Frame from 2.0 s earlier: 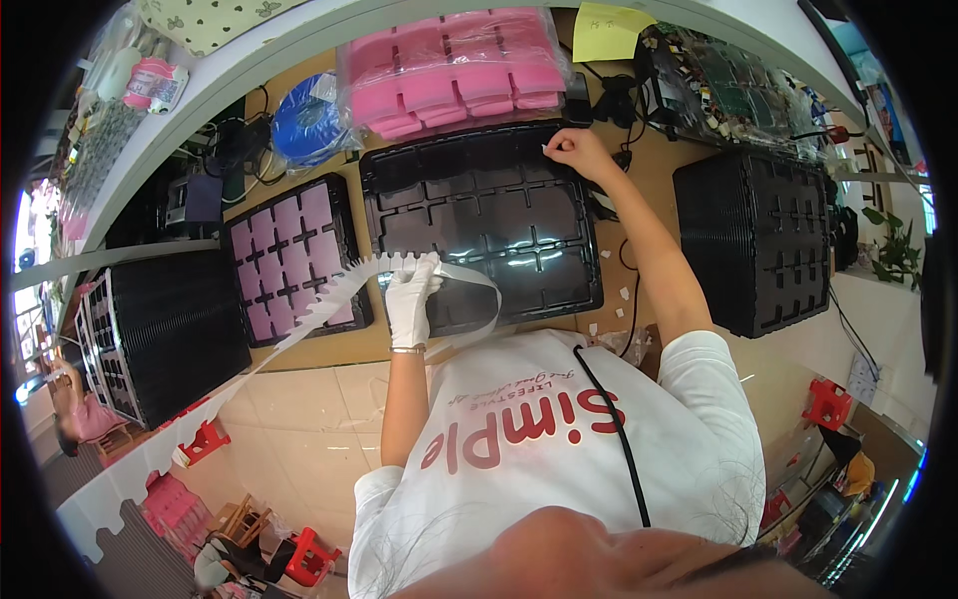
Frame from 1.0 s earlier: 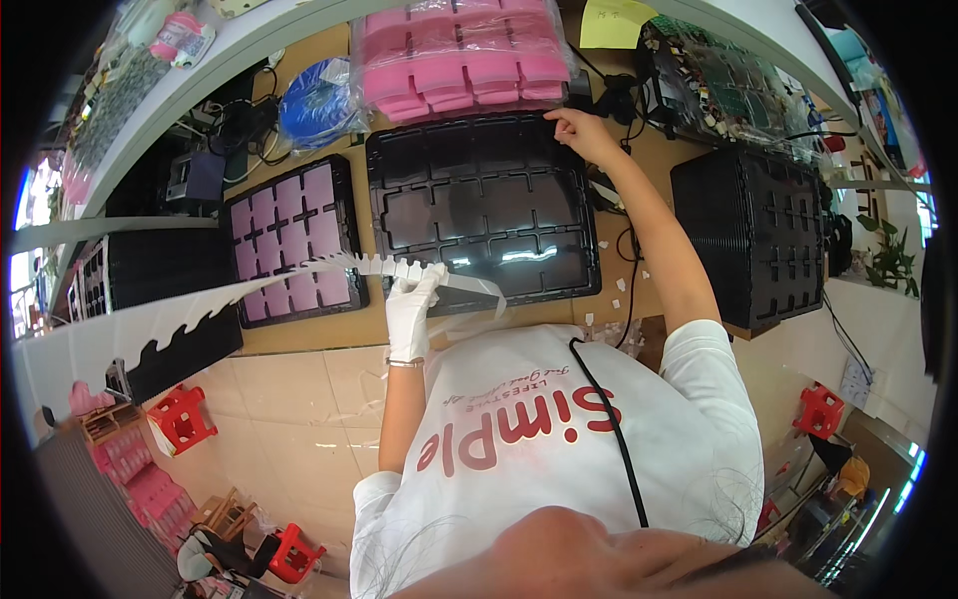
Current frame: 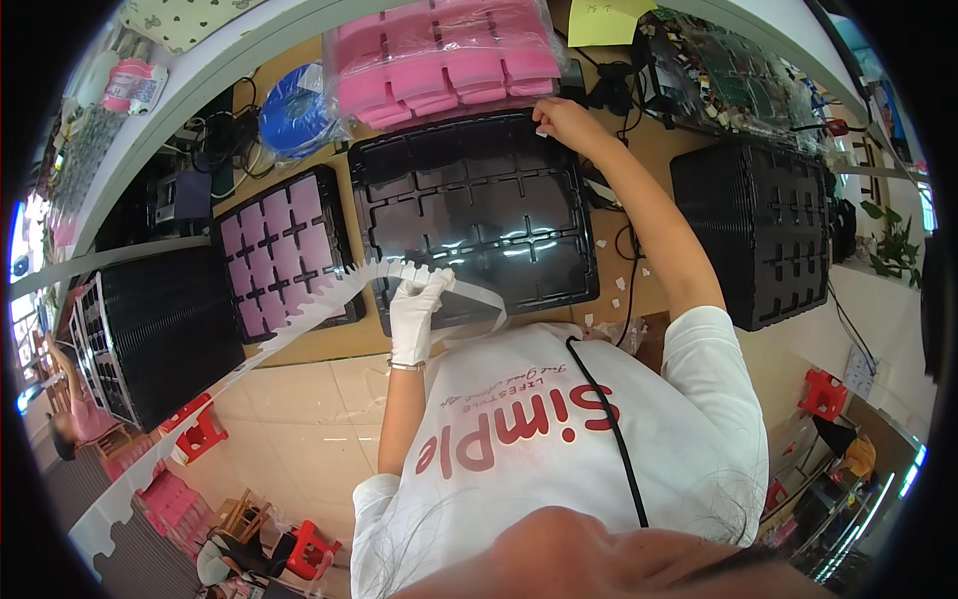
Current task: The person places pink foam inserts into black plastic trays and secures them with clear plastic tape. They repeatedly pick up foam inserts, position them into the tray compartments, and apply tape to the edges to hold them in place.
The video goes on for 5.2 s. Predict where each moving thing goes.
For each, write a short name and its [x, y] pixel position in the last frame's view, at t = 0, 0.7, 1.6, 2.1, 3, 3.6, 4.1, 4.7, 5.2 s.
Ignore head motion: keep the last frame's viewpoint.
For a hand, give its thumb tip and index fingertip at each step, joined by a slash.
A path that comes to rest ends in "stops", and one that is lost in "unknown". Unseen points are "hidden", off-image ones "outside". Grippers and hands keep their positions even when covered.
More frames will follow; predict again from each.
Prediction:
long clear tape strip with white tabs: [367, 274] [363, 280] [347, 314] [328, 347] [297, 366] [298, 365] [304, 395] [375, 350] [399, 345]
left hand: [447, 275]/[444, 277] [442, 275]/[439, 281] [431, 290]/[432, 294] [407, 311]/[411, 320] [382, 315]/[385, 319] [383, 317]/[385, 317] [404, 310]/[399, 304] [451, 286]/[452, 294] [449, 288]/[451, 297]
right hand: [541, 128]/[540, 119] [544, 127]/[548, 123] [444, 296]/[446, 288] [430, 320]/[433, 311] [407, 296]/[408, 288] [407, 296]/[410, 288] [426, 307]/[422, 299] [568, 273]/[573, 269] [569, 266]/[578, 264]

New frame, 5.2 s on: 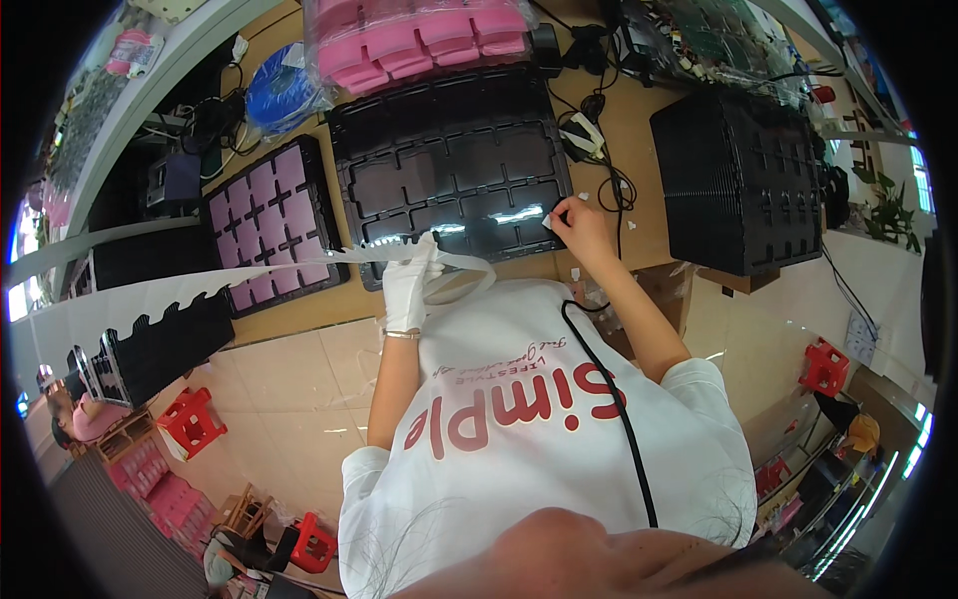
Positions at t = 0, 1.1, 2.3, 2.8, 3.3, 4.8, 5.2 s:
long clear tape strip with white tabs: [359, 255] [287, 287] [209, 294] stops
pink foam insert sheet: hidden hidden [413, 88] [408, 73] [443, 153] [451, 171] [451, 168]
left hand: [428, 239]/[431, 250] [320, 273]/[311, 269] [438, 75]/[446, 51] [298, 106]/[318, 101] [371, 231]/[373, 254] [392, 285]/[395, 268] [378, 261]/[363, 261]
right hand: [551, 218]/[560, 216] [632, 243]/[636, 240] [487, 101]/[522, 59] [478, 82]/[488, 69] [542, 202]/[548, 193] [568, 247]/[553, 229] [563, 205]/[578, 174]

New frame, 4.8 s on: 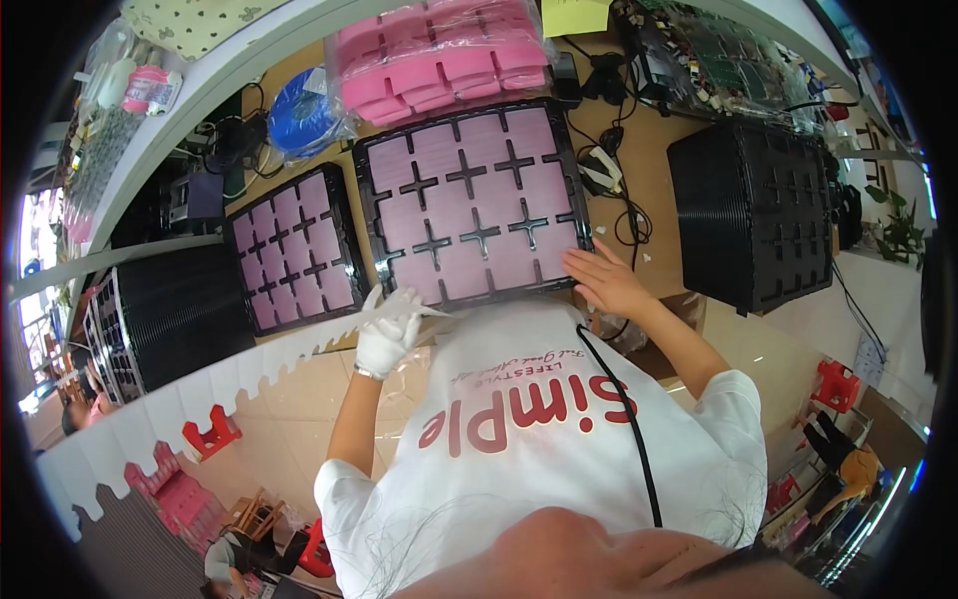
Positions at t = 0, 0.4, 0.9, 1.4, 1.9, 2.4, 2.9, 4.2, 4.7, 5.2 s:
long clear tape strip with white tabs: [299, 346] [299, 346] [299, 346] [299, 346] [299, 346] [330, 322] [324, 324] [299, 305] [299, 306] [316, 262]
pink foam insert sheet: [473, 205] [474, 200] [265, 232] [293, 251] stops
black plastic tray: [473, 208] [472, 207] [268, 234] [297, 252] stops
left hand: [415, 315]/[418, 299] [401, 290]/[386, 288] [235, 339]/[240, 335] [267, 297]/[250, 313] [365, 266]/[352, 242] [420, 334]/[414, 307] [421, 275]/[409, 256] [382, 256]/[397, 264] [388, 257]/[396, 261] [416, 230]/[421, 234]
right hand: [584, 282]/[570, 265] [580, 239]/[596, 208] [604, 225]/[608, 188] [603, 244]/[607, 210] [564, 251]/[563, 214] [459, 284]/[445, 276] [451, 290]/[450, 286] [391, 157]/[396, 152] [393, 158]/[397, 157] [440, 243]/[443, 235]

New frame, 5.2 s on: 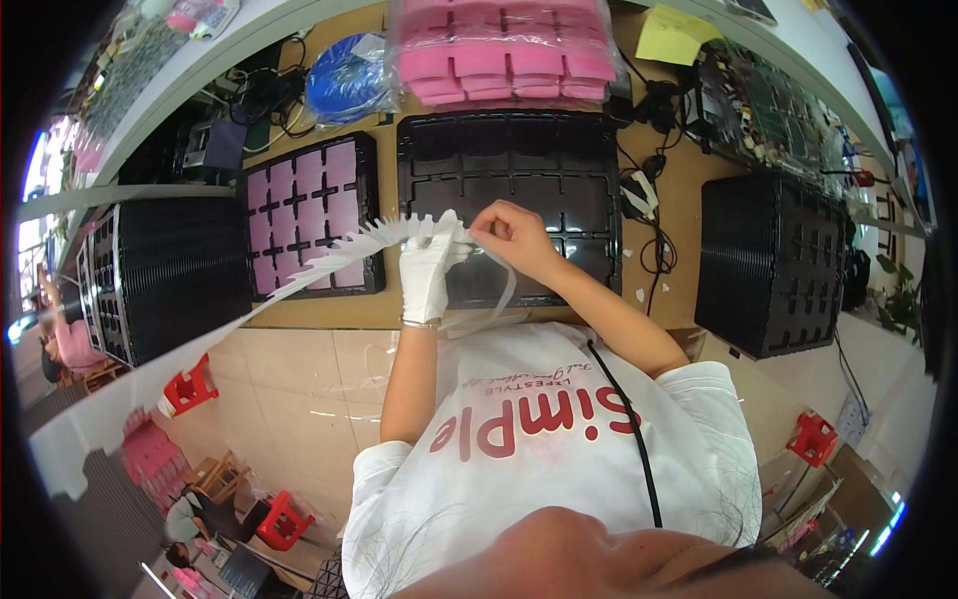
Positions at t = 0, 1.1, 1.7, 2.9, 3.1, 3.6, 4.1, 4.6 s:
long clear tape strip with white tabs: [374, 238] [392, 257] [380, 268] [342, 317] [340, 295] [342, 295] [343, 297] [350, 299]
left hand: [452, 220]/[455, 225] [450, 229]/[455, 238] [453, 238]/[455, 258] [404, 294]/[404, 302] [413, 287]/[413, 290] stops
right hand: [475, 239]/[478, 231] [582, 136]/[592, 136] [552, 180]/[549, 178] [440, 271]/[442, 266] [438, 268]/[442, 262] [437, 270]/[444, 264] [442, 263]/[446, 258] [428, 244]/[426, 236]

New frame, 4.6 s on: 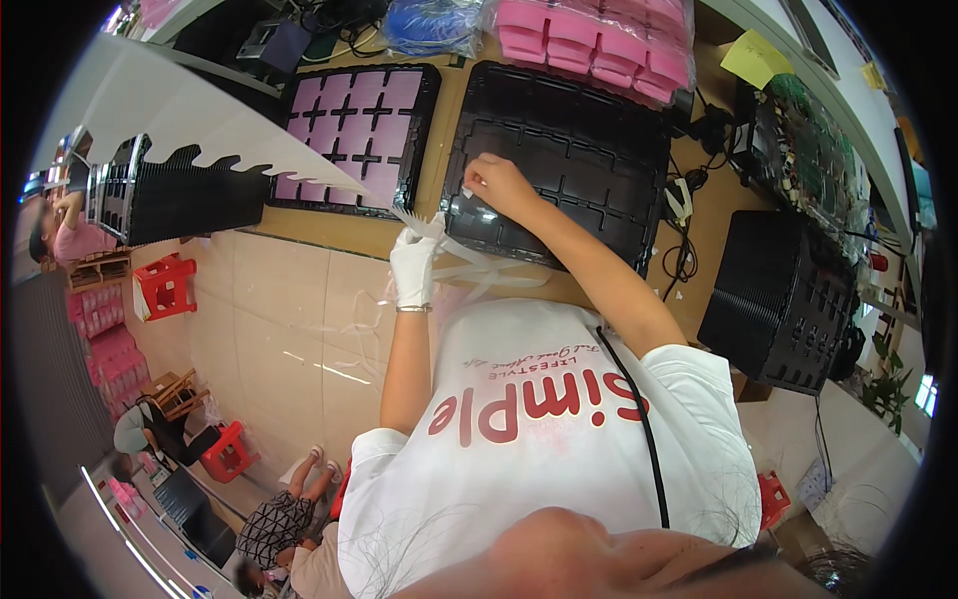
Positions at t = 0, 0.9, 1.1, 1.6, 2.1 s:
long clear tape strip with white tabs: [386, 205] [427, 210] [451, 203] [470, 207] [456, 220]
left hand: [440, 219]/[438, 225] [517, 235]/[515, 231] [558, 234]/[555, 246] [550, 231]/[548, 241] [542, 240]/[537, 249]
right hand: [469, 186]/[468, 178] [646, 289]/[648, 276] [566, 253]/[567, 245] [583, 272]/[588, 268] [621, 256]/[627, 253]

